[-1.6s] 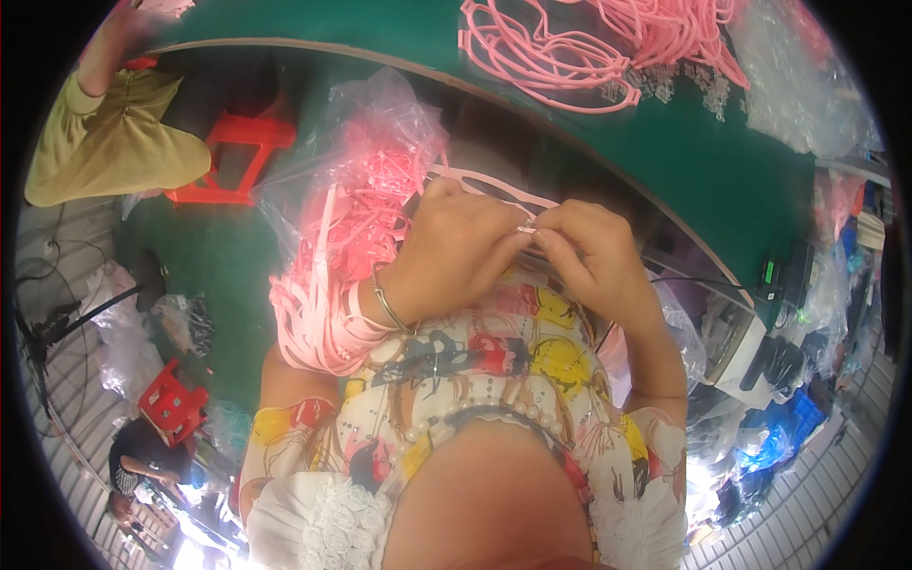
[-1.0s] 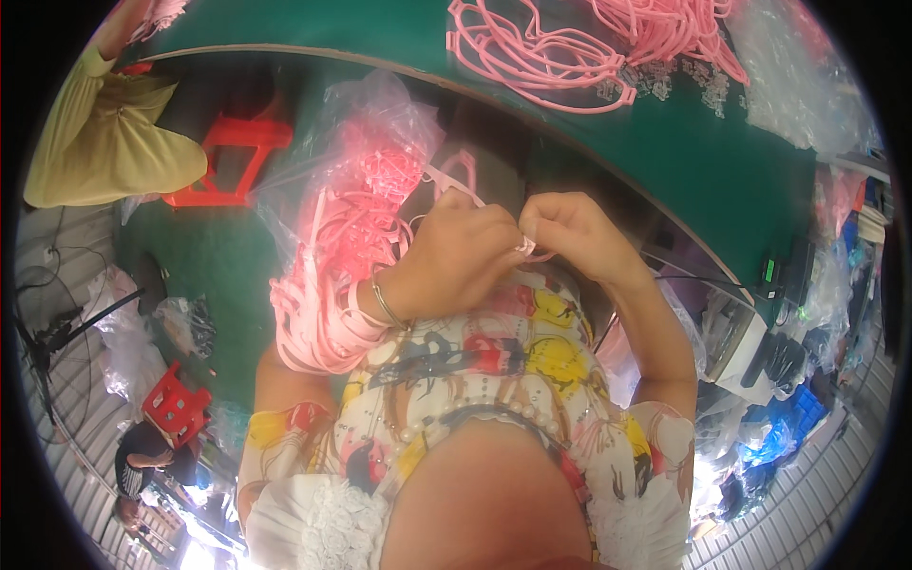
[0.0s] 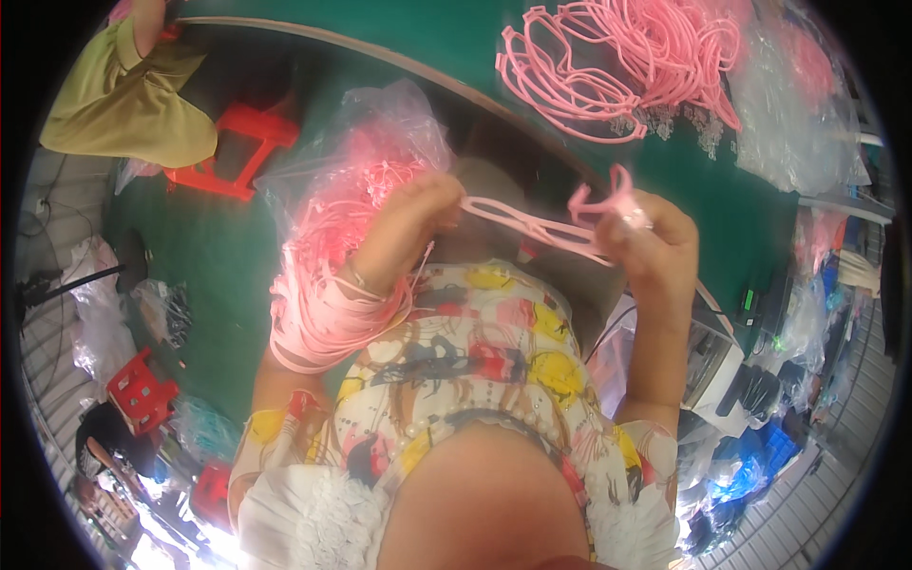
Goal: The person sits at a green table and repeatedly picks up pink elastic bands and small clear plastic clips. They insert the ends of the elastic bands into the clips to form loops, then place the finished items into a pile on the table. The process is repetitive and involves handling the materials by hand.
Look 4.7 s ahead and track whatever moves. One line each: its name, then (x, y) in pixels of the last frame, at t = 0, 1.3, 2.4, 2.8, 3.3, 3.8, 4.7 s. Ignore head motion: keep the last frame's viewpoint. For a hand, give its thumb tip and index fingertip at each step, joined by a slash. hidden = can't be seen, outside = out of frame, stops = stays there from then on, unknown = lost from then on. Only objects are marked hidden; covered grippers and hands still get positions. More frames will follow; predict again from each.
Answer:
pink goggle frame with elastic strap: (577, 225) (564, 232) (553, 237) (558, 245) (559, 242) (562, 259) (576, 267)
left hand: (446, 192)/(463, 191) (496, 151)/(530, 180) (545, 224)/(553, 208) (547, 213)/(556, 205) (527, 212)/(532, 240) (516, 243)/(505, 264) (570, 225)/(551, 247)
right hand: (624, 228)/(612, 219) (622, 285)/(590, 285) (535, 276)/(568, 196) (542, 250)/(578, 184) (581, 270)/(585, 226) (584, 284)/(582, 244) (599, 284)/(600, 294)

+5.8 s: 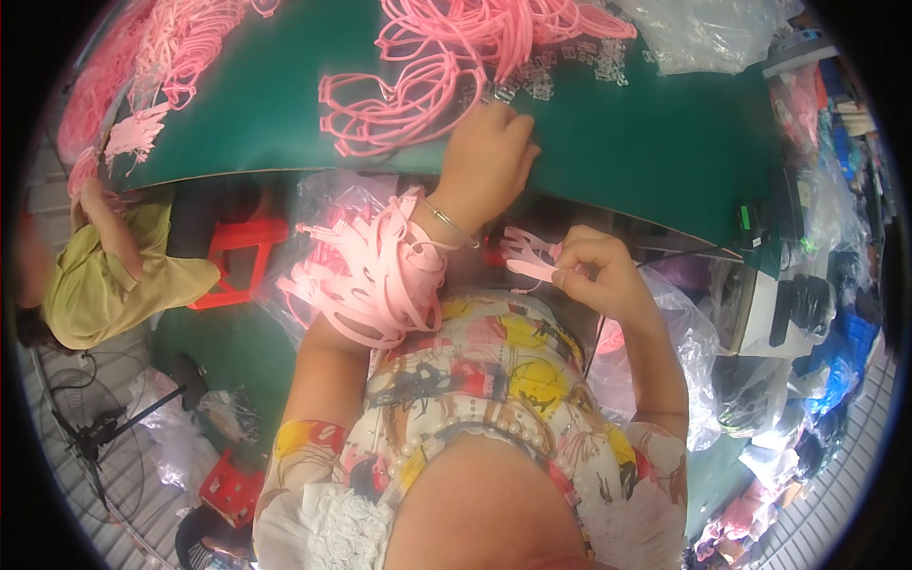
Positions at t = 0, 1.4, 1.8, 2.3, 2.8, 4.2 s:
pink goggle frame with elastic strap: (536, 256) (538, 278) (534, 297) (539, 281) (519, 252) (493, 243)
small clear plastic clip: hidden (546, 276) (544, 282) (541, 288) (532, 299) hidden
left hand: (527, 150)/(532, 127) (524, 273)/(536, 266) (526, 288)/(541, 280) (529, 295)/(530, 290) (521, 298)/(525, 306) (482, 297)/(488, 309)
right hand: (555, 279)/(562, 281) (557, 285)/(562, 287) (552, 283)/(556, 290) (551, 287)/(552, 293) (539, 293)/(547, 291) (505, 314)/(497, 306)

